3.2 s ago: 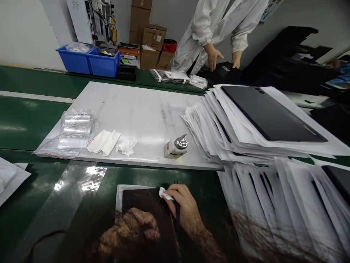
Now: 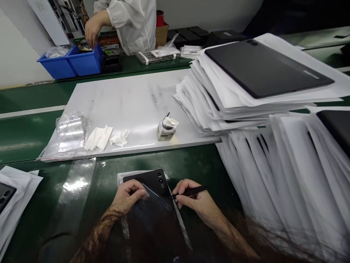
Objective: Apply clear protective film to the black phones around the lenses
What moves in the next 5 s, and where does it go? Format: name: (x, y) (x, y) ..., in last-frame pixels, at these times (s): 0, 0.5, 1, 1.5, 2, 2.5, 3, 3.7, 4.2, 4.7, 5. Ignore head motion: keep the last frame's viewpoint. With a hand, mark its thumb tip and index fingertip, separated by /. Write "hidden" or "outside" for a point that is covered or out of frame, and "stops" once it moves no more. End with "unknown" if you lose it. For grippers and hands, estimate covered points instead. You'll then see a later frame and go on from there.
black tweezers: (189, 192) (190, 193) (184, 178) (182, 179) (182, 180) (173, 205) (181, 198) (179, 195) (186, 185) stops
left hand: (145, 190)/(145, 193) (145, 190)/(146, 194) (147, 192)/(148, 195) (148, 194)/(150, 195) (149, 192)/(151, 195) (150, 194)/(149, 198) (151, 195)/(152, 199) (151, 196)/(152, 199) (152, 197)/(152, 201) stops
right hand: (173, 195)/(179, 196) (172, 195)/(181, 197) (170, 172)/(176, 178) (164, 172)/(171, 179) (164, 172)/(170, 179) (160, 199)/(160, 180) (172, 196)/(167, 189) (160, 192)/(168, 198) (170, 178)/(178, 185) (167, 179)/(175, 187) (171, 179)/(175, 185)

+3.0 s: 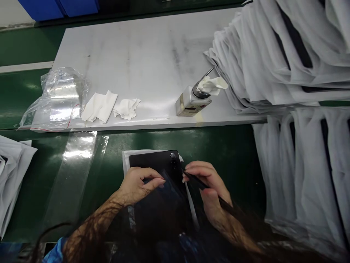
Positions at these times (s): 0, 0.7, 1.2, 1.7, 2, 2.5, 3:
black tweezers: (203, 187) (203, 184) (206, 170) (203, 171) (203, 171) (192, 186) (196, 175)
right hand: (192, 184)/(182, 174) (176, 178)/(185, 185) (186, 161)/(194, 168) (182, 161)/(190, 170) (186, 161)/(190, 168) (184, 168)/(168, 164) (188, 161)/(177, 154)

